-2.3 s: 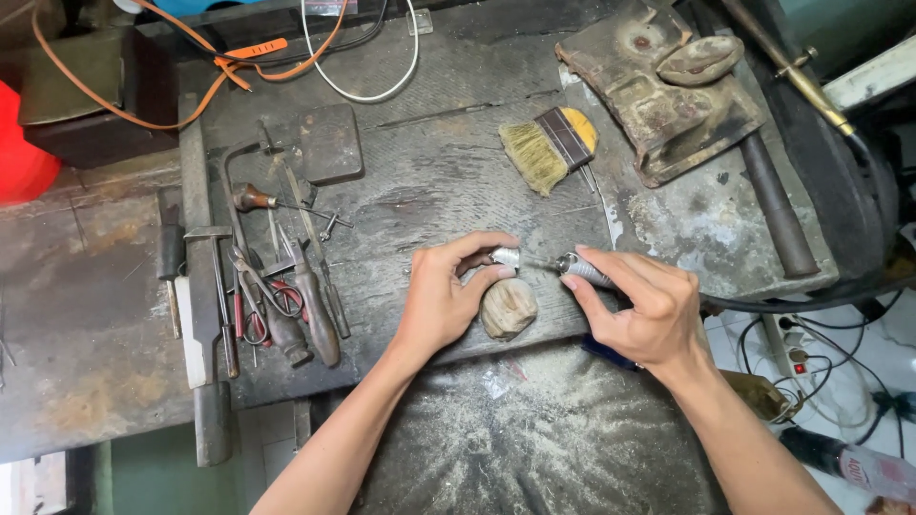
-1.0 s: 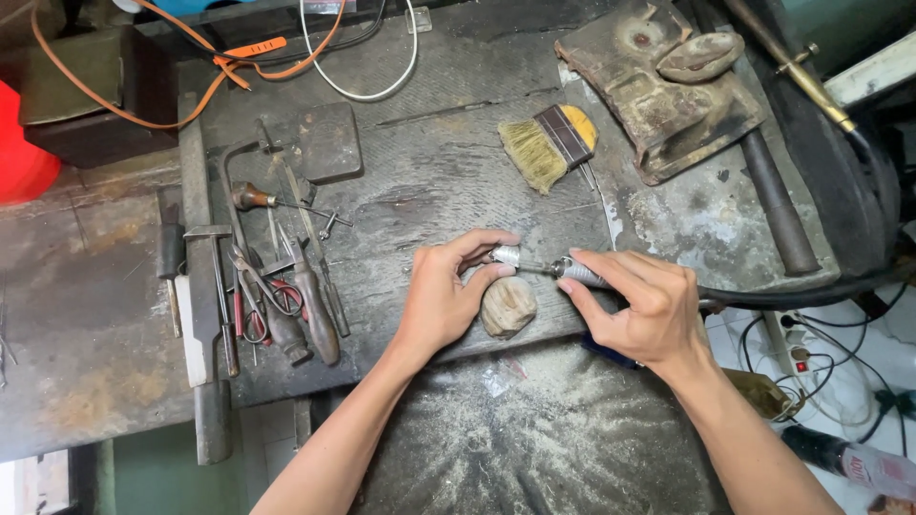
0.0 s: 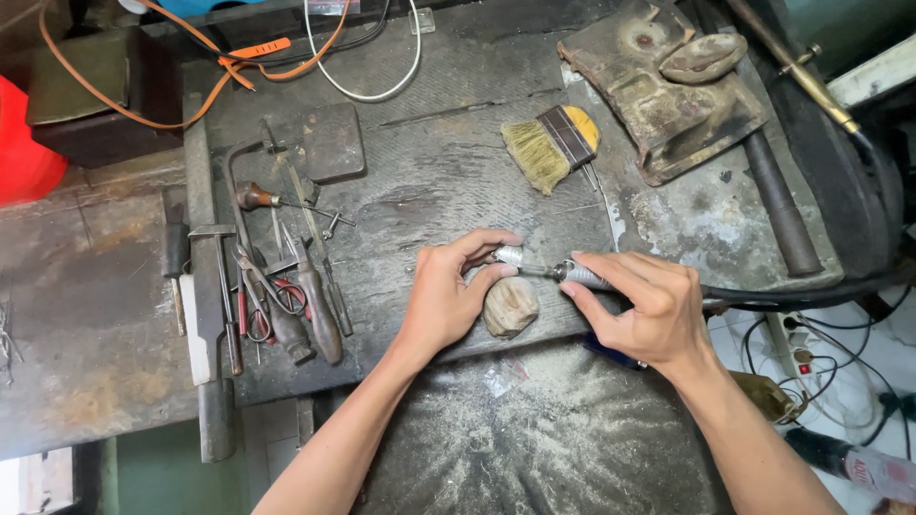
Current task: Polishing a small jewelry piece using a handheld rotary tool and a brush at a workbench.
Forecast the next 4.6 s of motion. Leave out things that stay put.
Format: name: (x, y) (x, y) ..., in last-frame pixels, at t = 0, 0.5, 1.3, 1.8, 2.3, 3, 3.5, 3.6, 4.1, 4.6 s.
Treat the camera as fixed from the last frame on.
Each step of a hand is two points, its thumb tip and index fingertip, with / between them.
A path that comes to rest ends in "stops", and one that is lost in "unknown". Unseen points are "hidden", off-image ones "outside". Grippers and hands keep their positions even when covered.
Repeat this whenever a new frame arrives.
silver ring with green stone: (508, 256) (508, 256) (507, 255) (509, 255) (509, 256) (505, 254) (492, 246) (489, 243) (478, 232) (472, 255)
rotary tool handpiece: (585, 276) (583, 277) (582, 275) (586, 270) (587, 270) (595, 264) (590, 264) (590, 267) (567, 266) (567, 266)
yellow-handled brush: (552, 146) (552, 146) (552, 146) (552, 146) (552, 146) (552, 146) (552, 146) (552, 146) (544, 139) (528, 207)
left hand: (513, 268)/(520, 239) (512, 268)/(520, 241) (513, 266)/(522, 238) (515, 265)/(524, 239) (515, 265)/(524, 239) (511, 264)/(500, 225) (501, 258)/(486, 239) (497, 256)/(482, 239) (476, 246)/(478, 205) (490, 264)/(473, 238)
right hand: (568, 280)/(574, 265) (569, 281)/(574, 263) (567, 280)/(573, 265) (570, 276)/(576, 261) (572, 277)/(576, 260) (575, 271)/(584, 254) (573, 268)/(584, 251) (572, 270)/(583, 253) (548, 165)/(544, 126) (565, 211)/(591, 173)

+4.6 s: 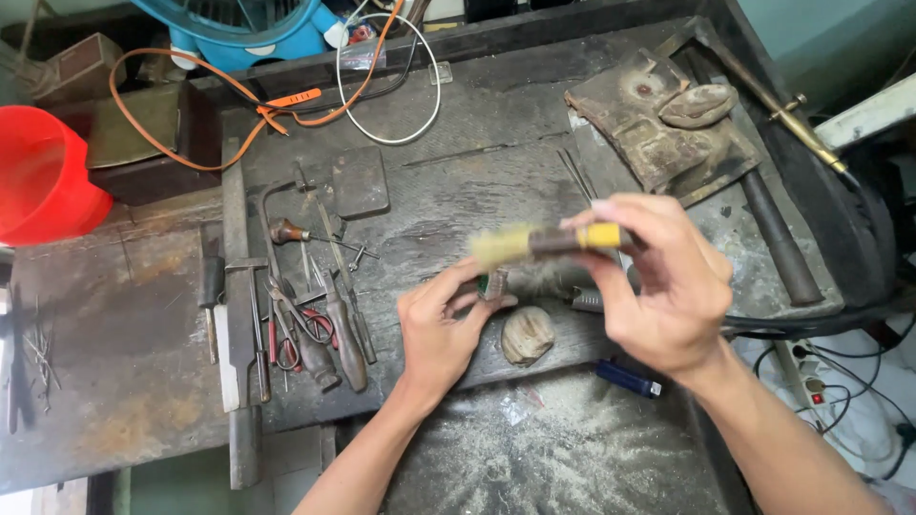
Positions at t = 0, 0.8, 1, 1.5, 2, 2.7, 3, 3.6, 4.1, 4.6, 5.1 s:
silver ring with green stone: (492, 285) (475, 291) (468, 284) (467, 296) (469, 288) (469, 275) (487, 282) (514, 281) stops
rotary tool handpiece: (591, 300) (591, 300) (591, 300) (591, 300) (591, 300) (591, 300) (584, 281) (599, 285) stops
yellow-handled brush: (548, 242) (511, 277) (592, 245) (508, 289) (550, 252) (582, 180) stops
left hand: (508, 293)/(494, 269) (489, 301)/(464, 270) (492, 299)/(473, 267) (484, 300)/(479, 267) (495, 299)/(477, 269) (495, 295)/(474, 256) (509, 301)/(498, 259) (527, 301)/(525, 264) stops
right hand: (580, 244)/(604, 212) (553, 283)/(549, 253) (626, 250)/(646, 224) (556, 285)/(543, 268) (574, 264)/(594, 229) (586, 264)/(591, 234) (588, 298)/(583, 276) stops

